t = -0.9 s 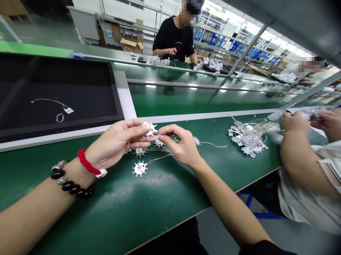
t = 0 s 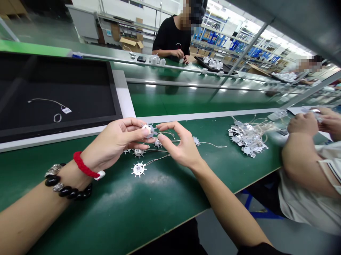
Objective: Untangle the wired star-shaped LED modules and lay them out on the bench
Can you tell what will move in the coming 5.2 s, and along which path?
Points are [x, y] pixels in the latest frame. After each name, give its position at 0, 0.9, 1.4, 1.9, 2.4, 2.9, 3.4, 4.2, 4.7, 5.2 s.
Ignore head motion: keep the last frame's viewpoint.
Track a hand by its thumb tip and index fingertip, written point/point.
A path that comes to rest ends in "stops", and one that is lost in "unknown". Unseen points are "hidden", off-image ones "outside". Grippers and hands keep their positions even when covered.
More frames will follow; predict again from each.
star-shaped LED module with wire: [149, 132] [152, 138] [151, 136] [151, 134] [152, 133] [155, 133] [157, 135] [152, 131] stops
left hand: [156, 130]/[149, 129] [157, 135]/[157, 131] [155, 136]/[156, 130] [155, 134]/[156, 128] [158, 135]/[156, 125] [157, 137]/[157, 133] [156, 140]/[155, 136] [158, 133]/[151, 127] [158, 133]/[152, 129] [149, 133]/[152, 130]
right hand: [159, 137]/[158, 133] [155, 138]/[160, 143] [158, 136]/[162, 145] [157, 134]/[160, 143] [157, 135]/[158, 140] [157, 137]/[157, 132] [161, 139]/[161, 142] [156, 140]/[158, 137] [155, 138]/[157, 137] [167, 139]/[152, 140]

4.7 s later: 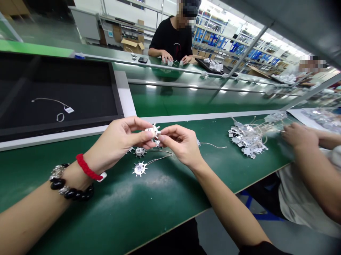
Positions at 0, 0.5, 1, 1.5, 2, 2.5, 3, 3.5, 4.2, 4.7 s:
star-shaped LED module with wire: [154, 131] [154, 133] [153, 130] [157, 148] [157, 162] [156, 149] [155, 134] [155, 134] [157, 131] [167, 127]
left hand: [160, 133]/[154, 129] [150, 133]/[154, 130] [150, 130]/[153, 128] [157, 151]/[158, 145] [153, 166]/[157, 163] [154, 153]/[153, 146] [157, 136]/[153, 131] [158, 135]/[154, 132] [155, 133]/[151, 128] [148, 122]/[146, 122]
right hand: [157, 138]/[159, 137] [168, 139]/[154, 140] [164, 139]/[153, 140] [165, 133]/[162, 151] [157, 162]/[159, 177] [159, 152]/[159, 158] [157, 140]/[156, 141] [158, 138]/[159, 141] [161, 130]/[163, 135] [171, 126]/[171, 130]

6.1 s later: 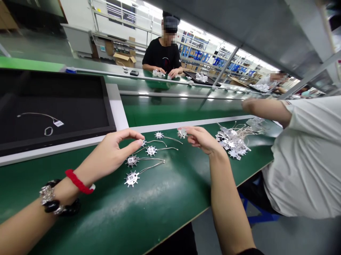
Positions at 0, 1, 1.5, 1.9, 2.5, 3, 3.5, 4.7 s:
star-shaped LED module with wire: [182, 133] [146, 145] [146, 144] [144, 144] [144, 144] [145, 145] [144, 145] [140, 141]
left hand: [146, 140]/[143, 141] [148, 139]/[143, 146] [150, 140]/[143, 148] [150, 142]/[146, 136] [147, 142]/[147, 141] [150, 143]/[148, 143] [151, 147]/[146, 141] [135, 141]/[140, 140]
right hand: [183, 130]/[177, 132] [144, 154]/[142, 137] [145, 153]/[144, 139] [145, 151]/[142, 138] [151, 148]/[145, 142] [148, 145]/[153, 151] [148, 148]/[147, 149] [151, 146]/[150, 148]

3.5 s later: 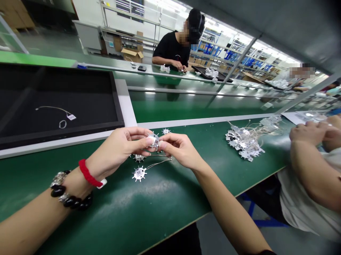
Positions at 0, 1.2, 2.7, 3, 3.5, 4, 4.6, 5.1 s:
star-shaped LED module with wire: [154, 141] [149, 137] [149, 145] [151, 151] [151, 151] [147, 144] [149, 140] [151, 135]
left hand: [160, 143]/[155, 137] [143, 136]/[148, 136] [159, 155]/[154, 141] [159, 152]/[155, 146] [157, 150]/[154, 147] [153, 143]/[147, 141] [153, 139]/[148, 137] [154, 135]/[149, 131]
right hand: [157, 144]/[155, 146] [159, 142]/[158, 145] [159, 147]/[157, 166] [151, 157]/[157, 172] [153, 161]/[160, 168] [157, 148]/[161, 149] [159, 142]/[160, 148] [161, 139]/[160, 147]

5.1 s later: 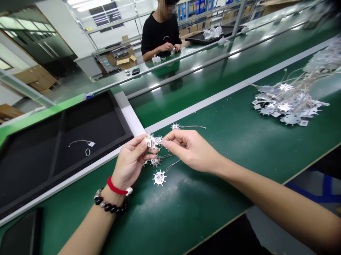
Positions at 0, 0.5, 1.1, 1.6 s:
star-shaped LED module with wire: [151, 142] [156, 143] [156, 142] [164, 132]
right hand: [163, 143]/[165, 150] [163, 141]/[166, 148] [161, 142]/[161, 147] [169, 129]/[172, 134]

